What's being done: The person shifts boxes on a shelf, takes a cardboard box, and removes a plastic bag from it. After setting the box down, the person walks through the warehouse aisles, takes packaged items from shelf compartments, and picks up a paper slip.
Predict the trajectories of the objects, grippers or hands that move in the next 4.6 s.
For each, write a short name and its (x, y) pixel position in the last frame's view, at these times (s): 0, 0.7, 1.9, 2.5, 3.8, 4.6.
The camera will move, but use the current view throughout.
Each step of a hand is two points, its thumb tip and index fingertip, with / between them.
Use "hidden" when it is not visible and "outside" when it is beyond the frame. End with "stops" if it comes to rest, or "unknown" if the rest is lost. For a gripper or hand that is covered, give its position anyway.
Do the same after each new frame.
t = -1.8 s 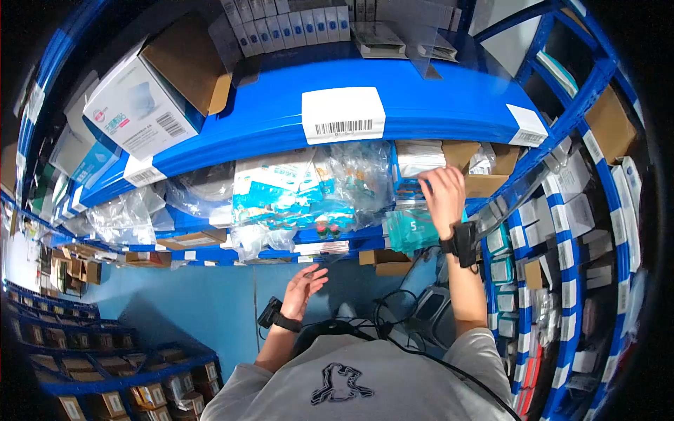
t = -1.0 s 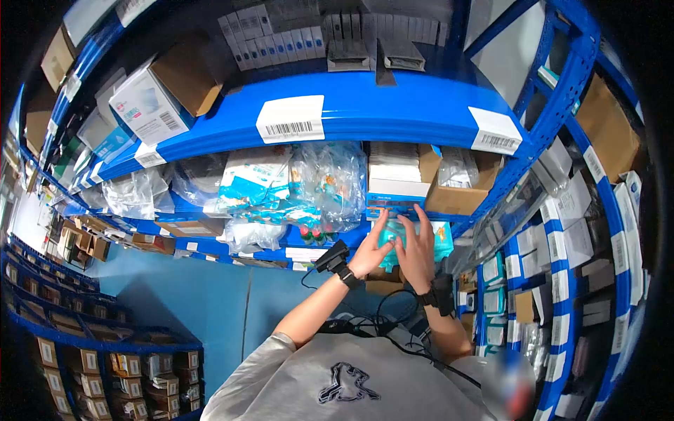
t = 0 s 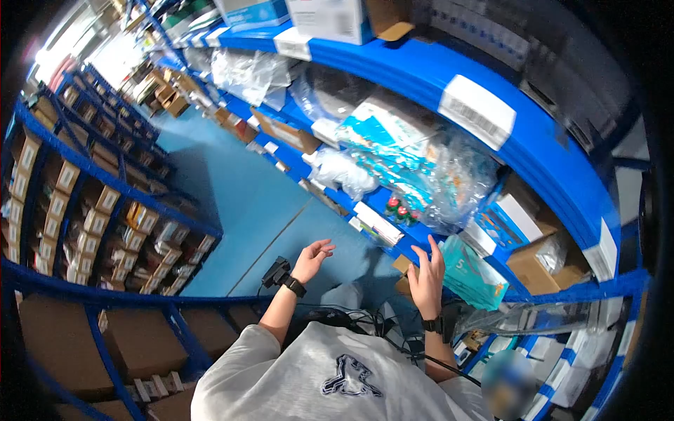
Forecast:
left hand: (326, 251)/(331, 239) (254, 211)/(259, 204) (166, 227)/(165, 225) (128, 267)/(129, 267) (106, 230)/(104, 224) (113, 197)/(105, 198)
right hand: (414, 266)/(418, 248) (352, 215)/(356, 202) (184, 165)/(180, 164) (121, 222)/(118, 222) (103, 185)/(99, 182) (128, 152)/(124, 150)

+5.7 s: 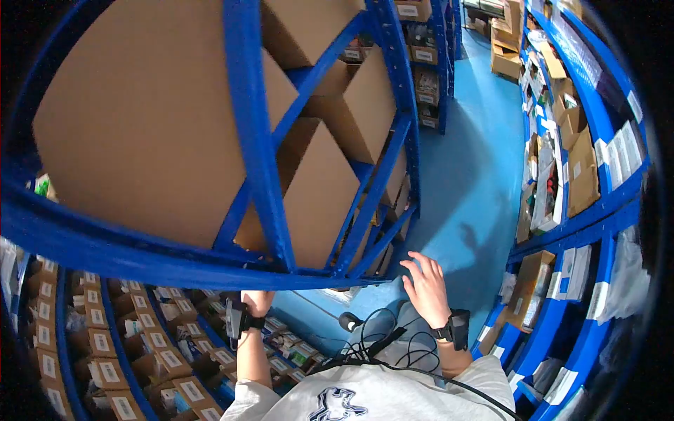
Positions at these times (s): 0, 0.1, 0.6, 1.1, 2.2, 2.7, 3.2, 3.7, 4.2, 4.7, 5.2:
left hand: (275, 279)/(271, 265) (278, 271)/(274, 255) (261, 277)/(239, 262) (152, 266)/(117, 227) (134, 320)/(86, 291) (58, 340)/(34, 294) (85, 365)/(59, 313) unknown
right hand: (407, 279)/(406, 263) (407, 281)/(404, 265) (392, 274)/(386, 260) (361, 273)/(357, 256) (323, 287)/(327, 273) (350, 296)/(347, 282) (382, 313)/(371, 302) (278, 345)/(267, 338) (207, 336)/(200, 332) (177, 321)/(171, 319) (171, 262)/(171, 256)

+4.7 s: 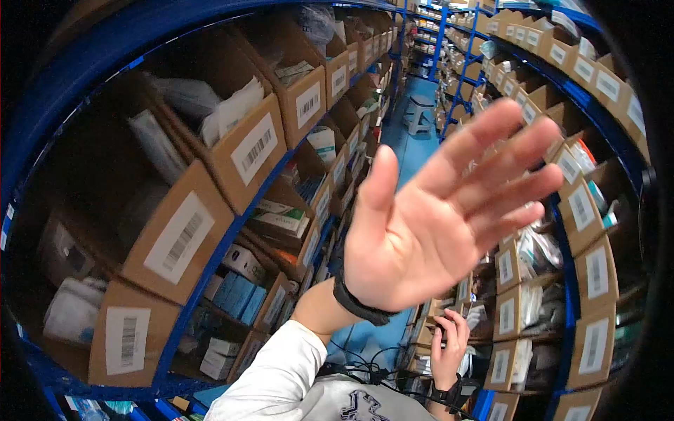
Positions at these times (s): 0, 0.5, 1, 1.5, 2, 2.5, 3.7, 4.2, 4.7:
right hand: (438, 332)/(438, 321) (461, 244)/(462, 237) (440, 166)/(439, 157) (450, 136)/(450, 129) (478, 133)/(480, 129) (486, 139)/(493, 136) (485, 139)/(491, 136) (492, 142)/(496, 139) (479, 128)/(484, 125)

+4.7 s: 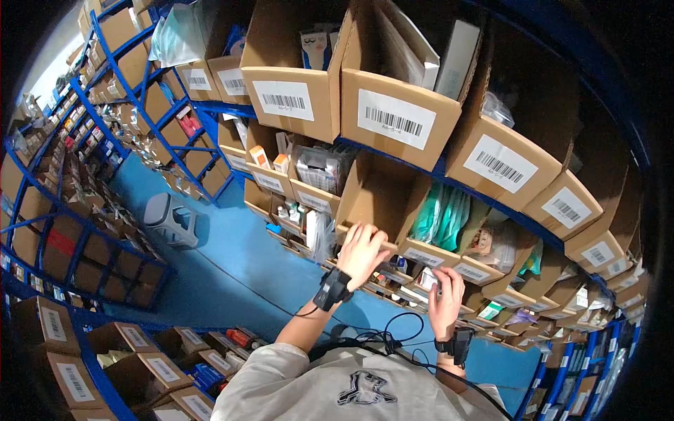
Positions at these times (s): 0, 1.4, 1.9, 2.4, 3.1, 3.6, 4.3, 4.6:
left hand: (384, 251)/(383, 239) (392, 229)/(402, 211) (336, 171)/(293, 145) (338, 190)/(294, 165) (338, 186)/(301, 152) (293, 207)/(283, 181) (280, 230)/(279, 210) (289, 235)/(292, 218)
right hand: (436, 286)/(438, 271) (419, 297)/(417, 284) (433, 278)/(427, 270) (407, 283)/(401, 277) (334, 246)/(326, 233) (341, 271)/(355, 252) (351, 259)/(373, 246) (351, 258)/(374, 246)

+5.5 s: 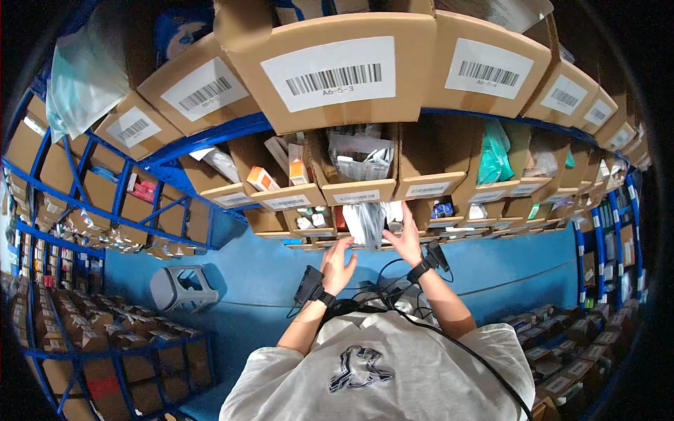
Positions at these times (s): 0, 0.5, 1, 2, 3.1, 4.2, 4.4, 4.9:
white and orange dressing box: (394, 213) (401, 219) (401, 219) (399, 244) (400, 237) (397, 241) (399, 239) (408, 258)
open brown cardboard bin: (402, 218) (410, 217) (411, 230) (417, 239) (424, 243) (424, 243) (424, 243) (414, 234)
flat yellow and white dressing packets: hidden hidden hidden hidden (409, 231) (437, 238) (421, 244) (421, 244)
left hand: (352, 255)/(351, 239) (390, 249)/(394, 235) (395, 247)/(390, 226) (387, 254)/(384, 251) (394, 256)/(390, 261) (392, 250)/(389, 248) (393, 248)/(389, 237) (390, 270)/(390, 249)
right hand: (385, 232)/(404, 203) (405, 237)/(410, 222) (405, 259)/(405, 256) (407, 275)/(404, 272) (406, 253)/(414, 248) (446, 258)/(450, 252) (428, 252)/(434, 240) (431, 253)/(434, 259)

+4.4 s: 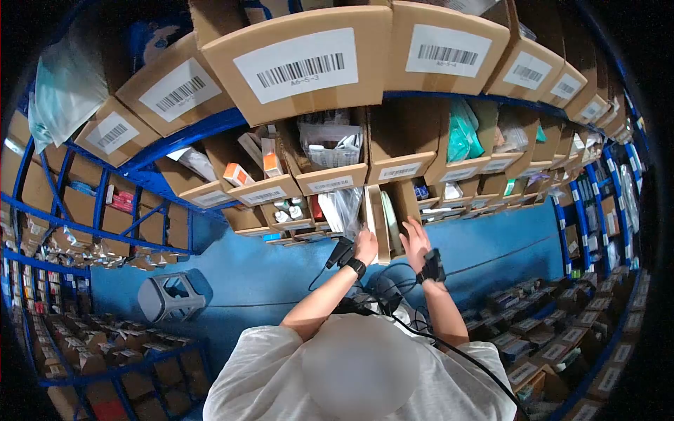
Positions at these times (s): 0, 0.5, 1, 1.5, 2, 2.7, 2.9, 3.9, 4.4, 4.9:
white and orange dressing box: (376, 223) (387, 240) (324, 273) (279, 278) (200, 278) (147, 290) (124, 293) (121, 134) (152, 74) (190, 32)
open brown cardboard bin: (399, 218) (390, 215) (385, 206) (377, 203) (343, 210) hidden hidden hidden hidden hidden
left hand: (371, 233)/(367, 223) (370, 253)/(368, 233) (274, 288)/(279, 277) (235, 297)/(238, 294) (201, 300)/(197, 285) (147, 309)/(138, 295) (128, 310)/(120, 299) (121, 162)/(123, 159) (152, 97)/(154, 95) (183, 52)/(185, 52)
right hand: (406, 233)/(411, 221) (409, 235)/(414, 240) (407, 193)/(410, 198) (382, 229)/(381, 219) (325, 251)/(314, 242) (187, 304)/(181, 304) (149, 304)/(145, 305) (121, 122)/(123, 120) (150, 66)/(152, 65) (188, 25)/(190, 24)

